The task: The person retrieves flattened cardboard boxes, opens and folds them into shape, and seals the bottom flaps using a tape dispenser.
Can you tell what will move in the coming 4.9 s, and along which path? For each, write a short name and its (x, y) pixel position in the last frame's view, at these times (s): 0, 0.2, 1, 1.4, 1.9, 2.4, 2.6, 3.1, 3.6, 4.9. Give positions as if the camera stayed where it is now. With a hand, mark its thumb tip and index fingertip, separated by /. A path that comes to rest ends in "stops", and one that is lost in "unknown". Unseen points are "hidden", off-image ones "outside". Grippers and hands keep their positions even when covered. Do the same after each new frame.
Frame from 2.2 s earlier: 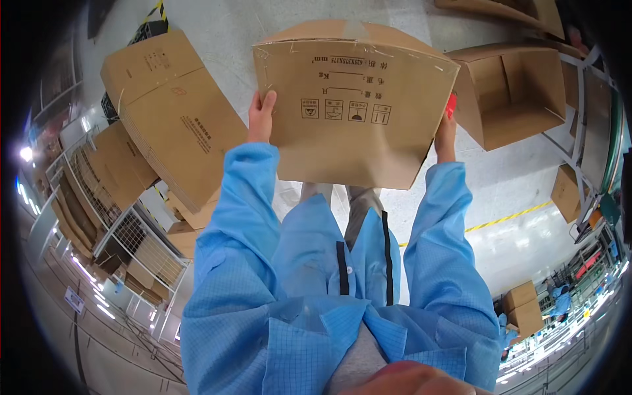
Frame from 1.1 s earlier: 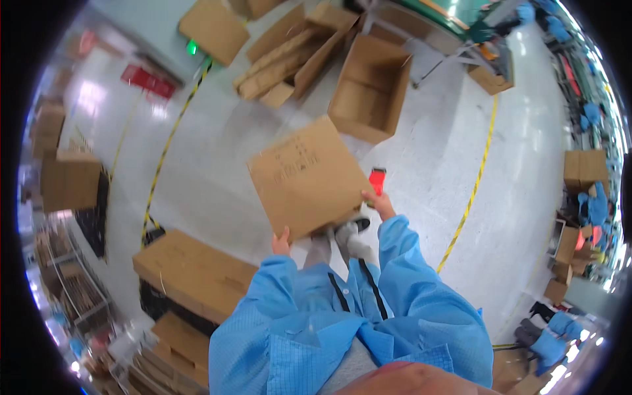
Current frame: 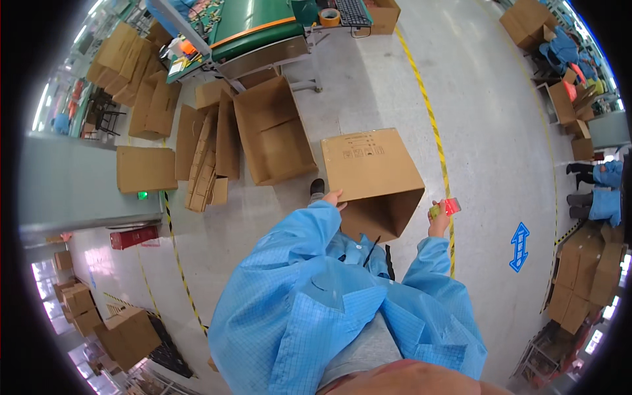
assembled printed cardboard box: (373, 183) (371, 179) (348, 142) (354, 144) stops
red tape dispenser: (447, 207) (429, 218) (368, 271) (370, 275) (308, 342) (264, 302) (263, 301) (225, 295) (223, 315) (235, 322)
left hand: (341, 189)/(342, 187) (333, 161)/(333, 162) (321, 166)/(317, 177) (332, 202)/(333, 203) (373, 315)/(369, 321) (332, 347)/(328, 349) (315, 354)/(316, 355) (310, 347)/(317, 352) (308, 346)/(313, 354) (310, 345)/(314, 342)
right hand: (444, 201)/(442, 202) (425, 215)/(423, 217) (367, 264)/(360, 266) (359, 275)/(354, 274) (310, 343)/(309, 334) (276, 305)/(280, 301) (274, 306)/(270, 297) (233, 299)/(234, 290) (220, 317)/(219, 308) (238, 324)/(238, 319)

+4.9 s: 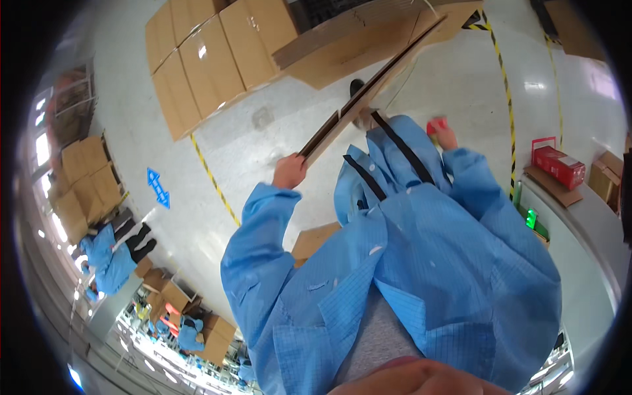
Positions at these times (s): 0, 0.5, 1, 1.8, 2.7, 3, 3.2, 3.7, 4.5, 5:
foldable brown cardboard box: (368, 93) (327, 202) (287, 167) (325, 146) (354, 179) (355, 179) (358, 182) (358, 194) (374, 214) (370, 203)
red tape dispenser: (436, 126) (359, 140) (306, 167) (319, 138) (271, 117) (287, 139) (300, 148) (306, 165) (318, 173) (328, 149)
left hand: (305, 163)/(301, 165) (345, 292)/(345, 294) (367, 220)/(367, 221) (374, 186)/(371, 184) (373, 240)/(367, 242) (370, 240)/(364, 242) (371, 244)/(366, 245) (367, 254)/(362, 254) (384, 276)/(373, 281) (366, 268)/(356, 271)
right hand: (432, 125)/(432, 128) (354, 157)/(358, 157) (309, 197)/(305, 169) (332, 155)/(327, 138) (282, 127)/(278, 118) (296, 146)/(288, 133) (308, 155)/(301, 142) (309, 170)/(307, 159) (327, 174)/(322, 170) (333, 158)/(332, 146)

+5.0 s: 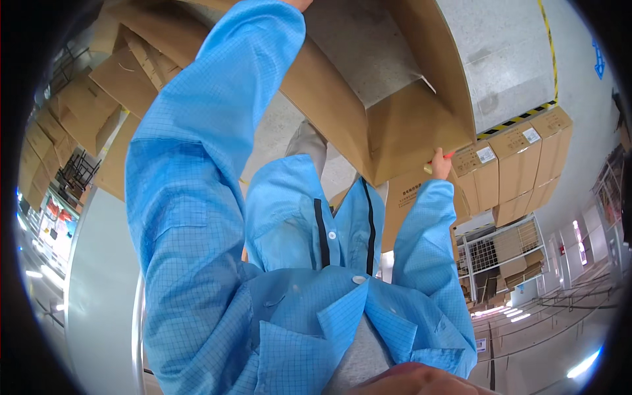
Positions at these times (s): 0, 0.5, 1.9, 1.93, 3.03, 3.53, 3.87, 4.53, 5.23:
foldable brown cardboard box: (360, 74) (379, 91) (380, 91) (379, 90) (377, 82) (387, 98) (378, 106) (383, 99) (384, 101)
red tape dispenser: (443, 159) (431, 154) (511, 109) (507, 103) (421, 77) (455, 89) (442, 112) (385, 110) (380, 120)
left hand: outside (353, 51)/(344, 22) (285, 77)/(265, 71) (291, 73)/(272, 67) (352, 24)/outside (361, 60)/(335, 26) (361, 72)/(342, 39) (363, 66)/(348, 39) (377, 103)/(375, 100)
right hand: (437, 147)/(438, 152) (416, 134)/(423, 140) (487, 102)/(505, 111) (485, 99)/(504, 108) (408, 93)/(416, 84) (445, 95)/(449, 94) (439, 115)/(440, 113) (386, 116)/(385, 116) (381, 125)/(381, 124)

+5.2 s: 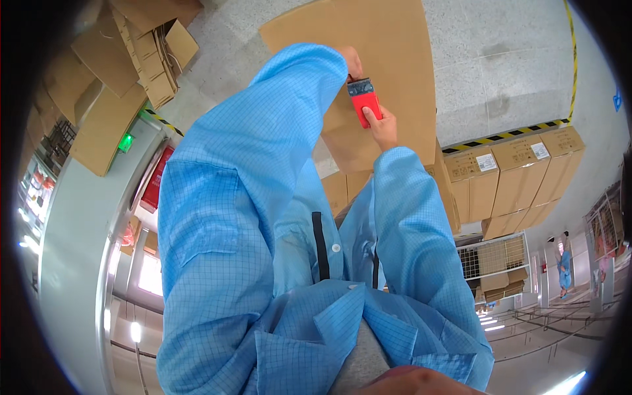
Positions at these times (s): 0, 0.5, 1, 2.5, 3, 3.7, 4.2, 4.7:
foldable brown cardboard box: (365, 79) (365, 79) (362, 68) (369, 86) (385, 134) (387, 149) (388, 150) (377, 135)
red tape dispenser: (364, 102) (372, 97) (373, 125) (371, 118) (383, 167) (393, 185) (390, 178) (390, 181)
left hand: (361, 78)/(361, 76) (350, 38)/(350, 38) outside (368, 63)/(392, 57) (370, 66)/(390, 57) (372, 67)/(388, 54) (382, 117)/(403, 117) (371, 161)/(397, 171)
right hand: (364, 108)/(365, 107) (368, 105)/(370, 109) (371, 127)/(375, 128) (371, 121)/(375, 124) (383, 174)/(387, 170) (393, 191)/(396, 189) (389, 181)/(393, 177) (390, 188)/(395, 184)

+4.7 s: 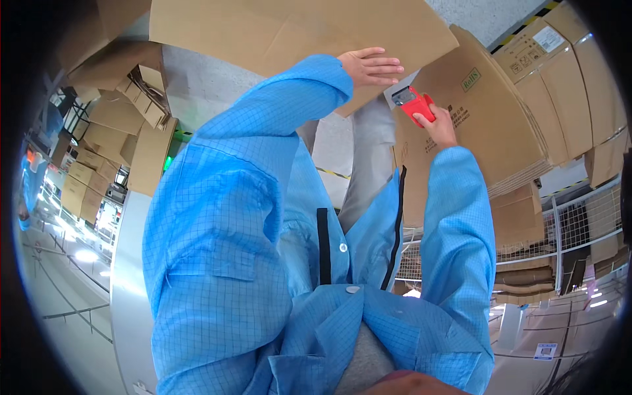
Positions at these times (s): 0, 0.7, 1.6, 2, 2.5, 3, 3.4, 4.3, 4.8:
foldable brown cardboard box: (306, 38) (298, 35) (282, 18) (283, 1) (312, 0) stops
red tape dispenser: (414, 105) (412, 100) (406, 125) (370, 162) (297, 172) (254, 238) (230, 341) (191, 362) (217, 345)
left hand: (356, 81)/(397, 79) (367, 81)/(391, 82) (381, 103)/(384, 98) (260, 63)/(262, 63) (146, 75)/(151, 75) (243, 224)/(243, 217) (218, 368)/(238, 381) (183, 384)/(190, 380) (218, 363)/(225, 352)
right hand: (415, 114)/(425, 108) (416, 108)/(423, 106) (404, 126)/(411, 140) (368, 162)/(373, 169) (301, 183)/(302, 176) (251, 243)/(253, 234) (222, 337)/(227, 337) (181, 352)/(198, 351) (206, 345)/(217, 329)

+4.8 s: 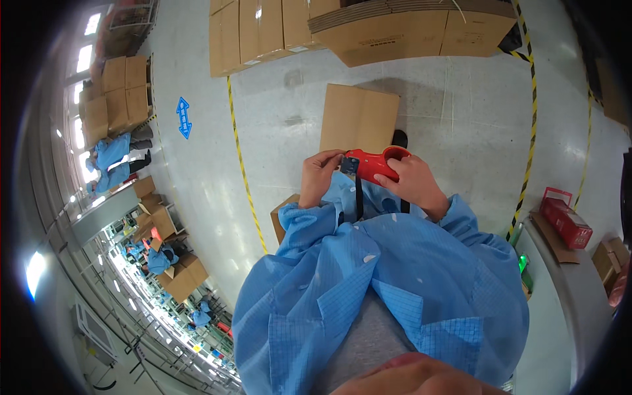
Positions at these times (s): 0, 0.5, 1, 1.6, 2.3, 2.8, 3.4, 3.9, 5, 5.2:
foldable brown cardboard box: (359, 123) (359, 123) (359, 123) (359, 123) (359, 123) (367, 148) (367, 143) (372, 149) stops
red tape dispenser: (373, 165) (380, 125) (356, 97) (426, 117) (409, 107) (416, 146) (409, 114) (412, 128) (358, 179) (352, 182)
left hand: (337, 155)/(342, 151) (357, 116)/(360, 114) (343, 92)/(346, 91) (307, 77)/(309, 78) (325, 88)/(319, 85) (341, 97)/(335, 91) (332, 111)/(328, 107) (331, 134)/(323, 129) (342, 173)/(348, 170) (338, 175)/(342, 175)
right hand: (379, 177)/(392, 168) (384, 134)/(396, 131) (357, 100)/(366, 99) (423, 115)/(433, 114) (406, 109)/(415, 113) (414, 137)/(417, 140) (401, 121)/(408, 120) (402, 134)/(412, 134) (363, 190)/(366, 180) (354, 188)/(361, 182)

